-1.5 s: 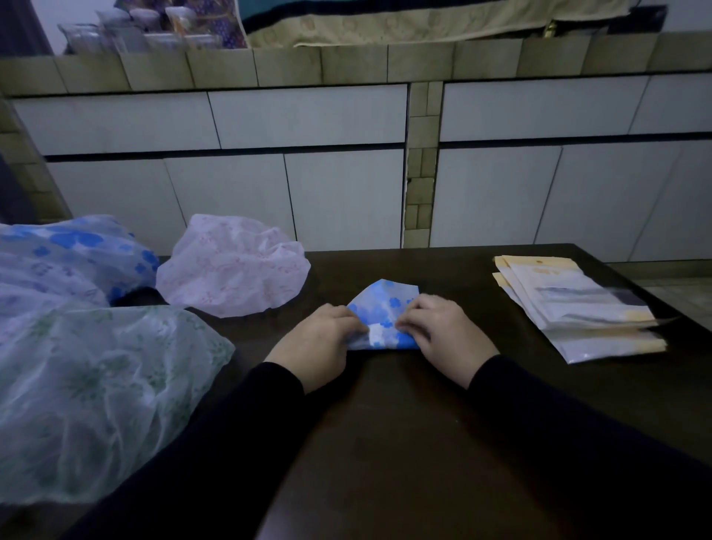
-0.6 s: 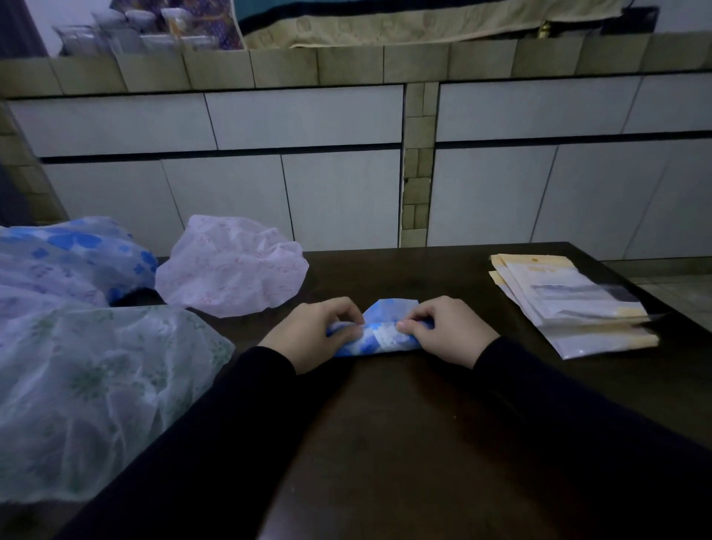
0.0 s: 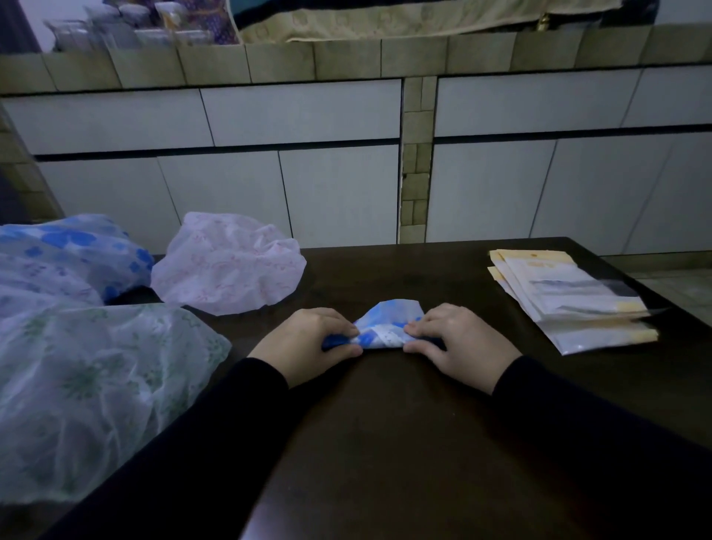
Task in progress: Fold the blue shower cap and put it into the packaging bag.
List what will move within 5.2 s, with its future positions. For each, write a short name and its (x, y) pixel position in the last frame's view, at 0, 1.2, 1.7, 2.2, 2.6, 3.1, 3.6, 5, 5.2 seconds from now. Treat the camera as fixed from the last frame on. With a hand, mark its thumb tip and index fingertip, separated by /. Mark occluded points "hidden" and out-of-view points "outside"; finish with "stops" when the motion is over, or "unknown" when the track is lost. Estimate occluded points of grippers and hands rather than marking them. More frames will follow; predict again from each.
blue floral shower cap: (384, 330) (391, 324) (387, 324) (385, 329) (390, 330) (392, 335) (419, 330) (372, 297) (356, 298)
white packaging bag with yellow header: (566, 289) (566, 289) (566, 289) (566, 289) (566, 289) (566, 289) (543, 289) (420, 280) (416, 291)
left hand: (363, 347)/(363, 330) (375, 319)/(380, 307) (377, 331)/(378, 308) (381, 342)/(376, 315) (387, 339)/(390, 311) (383, 339)/(400, 310) (424, 306)/(424, 291) (363, 278)/(346, 256) (347, 277)/(335, 258)
right hand: (401, 340)/(394, 318) (406, 325)/(400, 306) (399, 311)/(392, 304) (395, 331)/(384, 292) (403, 324)/(389, 310) (406, 319)/(401, 312) (542, 273)/(528, 265) (419, 290)/(413, 269) (404, 305)/(423, 253)

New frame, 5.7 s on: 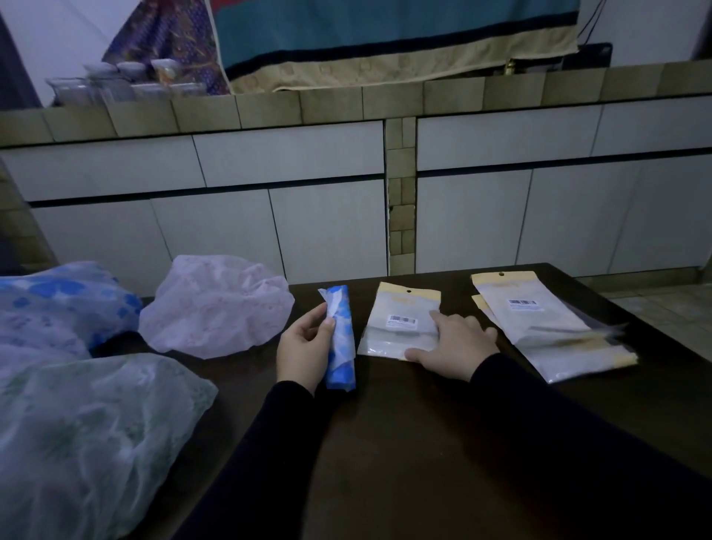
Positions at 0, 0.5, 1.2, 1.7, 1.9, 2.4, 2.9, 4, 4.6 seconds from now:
blue floral shower cap: (340, 337) (321, 328) (352, 379) (347, 373) (354, 378) (340, 383) (343, 355) (349, 351) (348, 351)
white packaging bag with yellow header: (400, 322) (368, 325) (386, 307) (388, 282) (385, 290) (416, 333) (433, 342) (410, 340) (394, 335)
left hand: (329, 317)/(322, 300) (312, 308)/(305, 289) (358, 357)/(376, 344) (350, 344)/(361, 334) (360, 346)/(365, 332) (357, 360)/(361, 352) (333, 342)/(330, 336) (349, 354)/(342, 353) (286, 329)/(279, 309)
right hand: (404, 347)/(429, 308) (388, 362)/(400, 352) (403, 349)/(392, 318) (392, 343)/(379, 316) (390, 351)/(375, 325) (385, 343)/(370, 323) (385, 334)/(382, 317) (380, 346)/(390, 318) (362, 343)/(380, 318)

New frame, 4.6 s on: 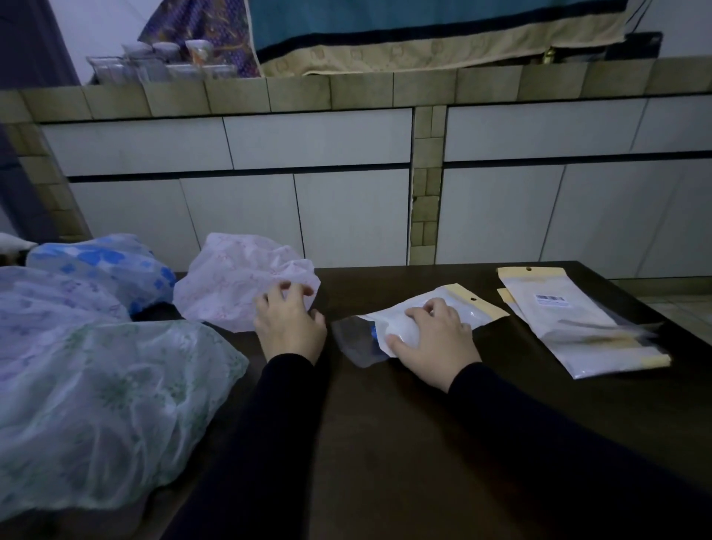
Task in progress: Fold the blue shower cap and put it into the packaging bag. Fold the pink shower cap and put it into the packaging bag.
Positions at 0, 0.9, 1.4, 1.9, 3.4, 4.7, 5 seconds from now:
blue floral shower cap: (375, 333) (305, 306) (314, 305) (331, 303) stops
white packaging bag with yellow header: (428, 317) (326, 282) (260, 291) stops
pink shower cap: (245, 281) (225, 263) (303, 253) (360, 239) (409, 310) (420, 323) (417, 324)
left hand: (314, 309)/(308, 289) (264, 279)/(262, 263) (311, 262)/(330, 249) (347, 220)/(336, 194) (328, 265)/(341, 284) (324, 257)/(358, 279) (335, 281)/(334, 280)
right hand: (388, 327)/(405, 305) (321, 304)/(323, 277) (375, 263)/(366, 255) (398, 231)/(397, 229) (463, 279)/(462, 281) (445, 250)/(467, 267) (462, 256)/(481, 279)

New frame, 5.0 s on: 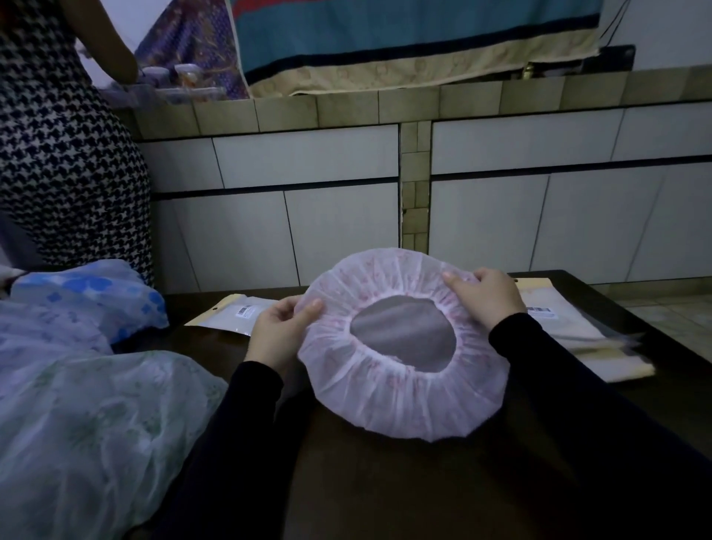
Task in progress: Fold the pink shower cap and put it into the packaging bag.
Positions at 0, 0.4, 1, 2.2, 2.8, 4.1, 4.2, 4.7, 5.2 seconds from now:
pink shower cap: (403, 343) (401, 380) (420, 377) (414, 377) (409, 404) (404, 407) (405, 408) (400, 412) (401, 380)
left hand: (322, 302)/(321, 300) (335, 303)/(345, 302) (336, 282)/(355, 304) (361, 312)/(357, 310) (379, 392)/(352, 344) (380, 386)/(358, 344) (379, 385)/(359, 345) (367, 451)/(366, 435) (356, 461)/(361, 440)
right hand: (447, 272)/(465, 294) (375, 283)/(372, 240) (411, 263)/(417, 261) (434, 341)/(422, 326) (426, 383)/(426, 349) (381, 363)/(390, 334) (379, 363)/(383, 334) (462, 431)/(454, 422) (477, 392)/(481, 412)

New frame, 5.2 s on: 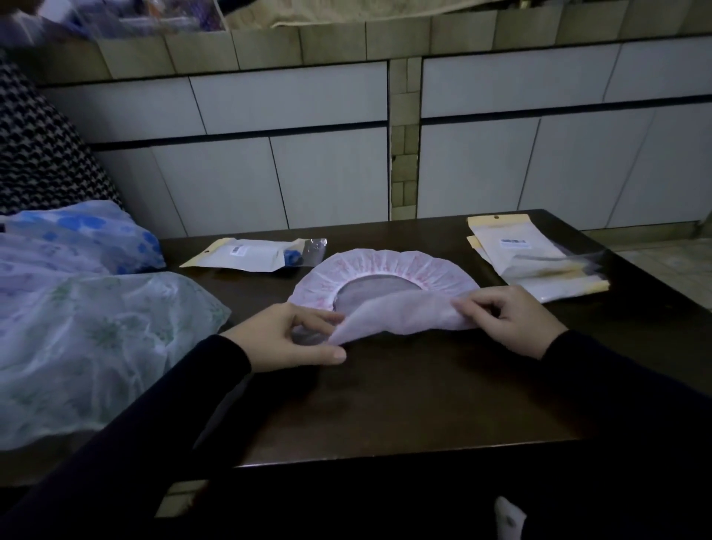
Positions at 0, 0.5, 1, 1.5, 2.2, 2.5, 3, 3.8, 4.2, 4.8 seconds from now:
pink shower cap: (385, 296) (383, 283) (375, 305) (364, 294) (355, 303) (360, 303) (362, 307) (372, 297) (377, 288) (373, 279)
left hand: (346, 358)/(350, 346) (316, 281)/(313, 286) (305, 286)/(303, 293) (301, 285)/(296, 284) (351, 306)/(337, 277) (351, 312)/(335, 279) (354, 323)/(358, 294) (355, 315)/(361, 304) (362, 305)/(369, 298) (379, 318)/(382, 313)
right hand: (452, 305)/(456, 324) (443, 277)/(446, 291) (435, 276)/(437, 286) (401, 269)/(424, 249) (361, 303)/(364, 276) (379, 300)/(375, 277) (373, 293)/(374, 283) (404, 323)/(391, 315) (415, 332)/(405, 317) (412, 305)/(420, 319)

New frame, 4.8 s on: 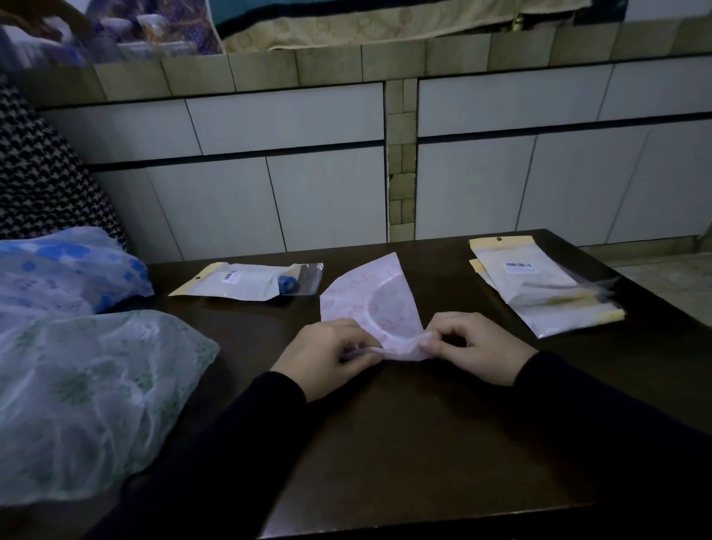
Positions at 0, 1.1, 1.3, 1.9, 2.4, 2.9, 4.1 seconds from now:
left hand: (380, 355)/(383, 348) (384, 367)/(388, 349) (376, 359)/(381, 350) (371, 328)/(370, 325) (368, 339)/(373, 334) (368, 327)/(365, 327) (364, 324)/(364, 317)
right hand: (415, 341)/(425, 355) (408, 347)/(408, 336) (407, 346)/(408, 335) (403, 323)/(409, 315) (407, 330)/(412, 331) (407, 319)/(412, 322) (405, 310)/(411, 308)

